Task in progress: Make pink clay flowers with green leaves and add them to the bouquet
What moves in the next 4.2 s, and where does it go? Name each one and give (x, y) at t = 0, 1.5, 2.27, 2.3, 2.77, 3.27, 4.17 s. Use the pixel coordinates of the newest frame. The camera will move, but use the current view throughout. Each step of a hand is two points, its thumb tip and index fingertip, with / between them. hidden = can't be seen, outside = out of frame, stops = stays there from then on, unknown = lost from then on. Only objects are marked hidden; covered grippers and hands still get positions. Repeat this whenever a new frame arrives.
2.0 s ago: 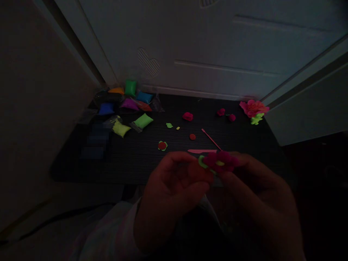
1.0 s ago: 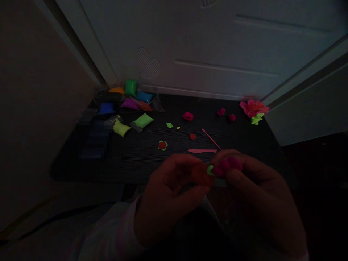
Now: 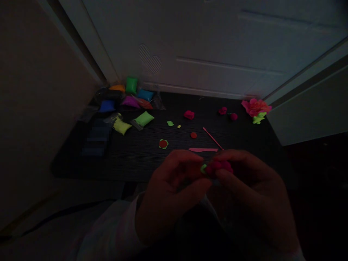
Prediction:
pink clay flower in brown pot: (211, 169) (208, 160) (200, 151) (200, 151) (189, 143) (189, 144) (188, 140)
left hand: (209, 184)/(207, 163) (205, 173)/(199, 153) (199, 163)/(188, 151) (198, 162)/(187, 151) (191, 159)/(182, 145) (172, 155)/(165, 141) (131, 135)/(132, 126)
right hand: (212, 170)/(214, 161) (208, 167)/(213, 148) (196, 171)/(208, 139) (195, 170)/(207, 139) (191, 161)/(199, 145) (186, 160)/(190, 149) (187, 155)/(189, 146)

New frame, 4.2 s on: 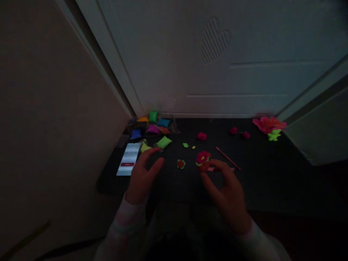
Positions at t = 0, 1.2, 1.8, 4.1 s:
pink clay flower in brown pot: (203, 161) (197, 162) (225, 146) hidden
left hand: (159, 158)/(159, 150) (198, 164)/(197, 161) (192, 161)/(188, 156) (176, 165)/(172, 162)
right hand: (204, 174)/(205, 166) (202, 177)/(201, 166) (223, 156)/(228, 153) unknown

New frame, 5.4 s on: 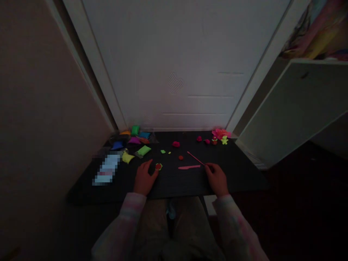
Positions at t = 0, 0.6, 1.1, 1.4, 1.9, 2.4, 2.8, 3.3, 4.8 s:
green clay leaves with brown disc: (159, 167) (159, 167) (159, 167) (159, 167) (159, 167) (159, 167) (160, 166) (165, 170) (174, 172)
left hand: (157, 169)/(153, 160) (157, 168)/(154, 161) (158, 172)/(153, 160) (159, 170)/(154, 161) (160, 165)/(157, 163) (160, 168)/(159, 163) (160, 168)/(162, 155) (158, 169)/(159, 163) (173, 180)/(168, 162)
right hand: (205, 165)/(205, 164) (205, 164)/(206, 160) (206, 165)/(205, 166) (206, 167)/(205, 167) (205, 168)/(205, 169) (205, 168)/(205, 169) (205, 168)/(205, 169) (206, 168)/(205, 168) (186, 181)/(184, 170)

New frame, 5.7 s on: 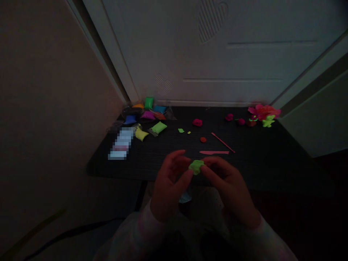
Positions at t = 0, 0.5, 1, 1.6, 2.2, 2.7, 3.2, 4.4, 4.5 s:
green clay leaves with brown disc: (196, 167) (181, 146) stops
left hand: (190, 169)/(183, 152) (159, 136)/(157, 132) (169, 145)/(175, 138) (173, 149)/(176, 151) (167, 143)/(172, 144) (162, 142)/(167, 144) (159, 140)/(163, 141) (164, 141)/(165, 143) (164, 141)/(165, 143)
right hand: (200, 167)/(198, 164) (182, 145)/(181, 146) (190, 138)/(186, 135) (190, 144)/(183, 134) (223, 132)/(220, 131) (241, 132)/(241, 134) stops

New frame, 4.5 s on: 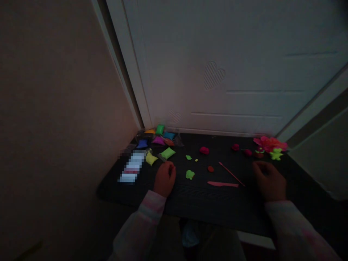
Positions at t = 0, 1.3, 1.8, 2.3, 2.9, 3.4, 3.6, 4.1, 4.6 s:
bag of yellow clay: (151, 158) (151, 158) (154, 160) (161, 170) (196, 201) (198, 204) (194, 207) (194, 209) (200, 210)
left hand: (174, 168)/(175, 170) (174, 167)/(175, 167) (151, 151)/(148, 148) (149, 162)/(149, 166) (178, 195)/(179, 201) (187, 205)/(191, 201) (186, 208)/(190, 201) (187, 213)/(189, 205) (193, 211)/(194, 207)
right hand: (252, 164)/(253, 165) (251, 164)/(252, 166) (252, 164)/(252, 165) (253, 163)/(253, 165) (197, 208)/(196, 197) (201, 208)/(203, 213) (196, 210)/(200, 219) (195, 212)/(194, 215) (200, 212)/(198, 213)

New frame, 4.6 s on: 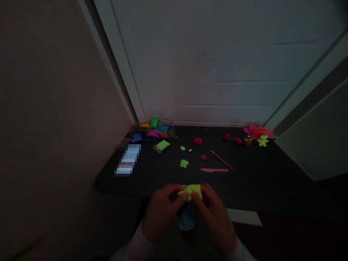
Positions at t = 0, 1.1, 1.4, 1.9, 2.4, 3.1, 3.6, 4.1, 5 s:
bag of yellow clay: (191, 192) (185, 182) (183, 183) (189, 182) (156, 159) (154, 157) stops
small yellow-green clay figure: (263, 141) (263, 141) (263, 141) (263, 141) (263, 141) (263, 141) (263, 141) (259, 140) (254, 140)
left hand: (185, 194)/(187, 191) (173, 190)/(173, 185) (174, 187)/(173, 184) (178, 188)/(180, 186) (152, 156)/(149, 157) (146, 154)/(143, 154) stops
right hand: (192, 194)/(190, 196) (187, 183)/(186, 180) (184, 185)/(185, 184) (189, 184)/(188, 184) (224, 168)/(220, 165) (261, 130)/(262, 130) unknown

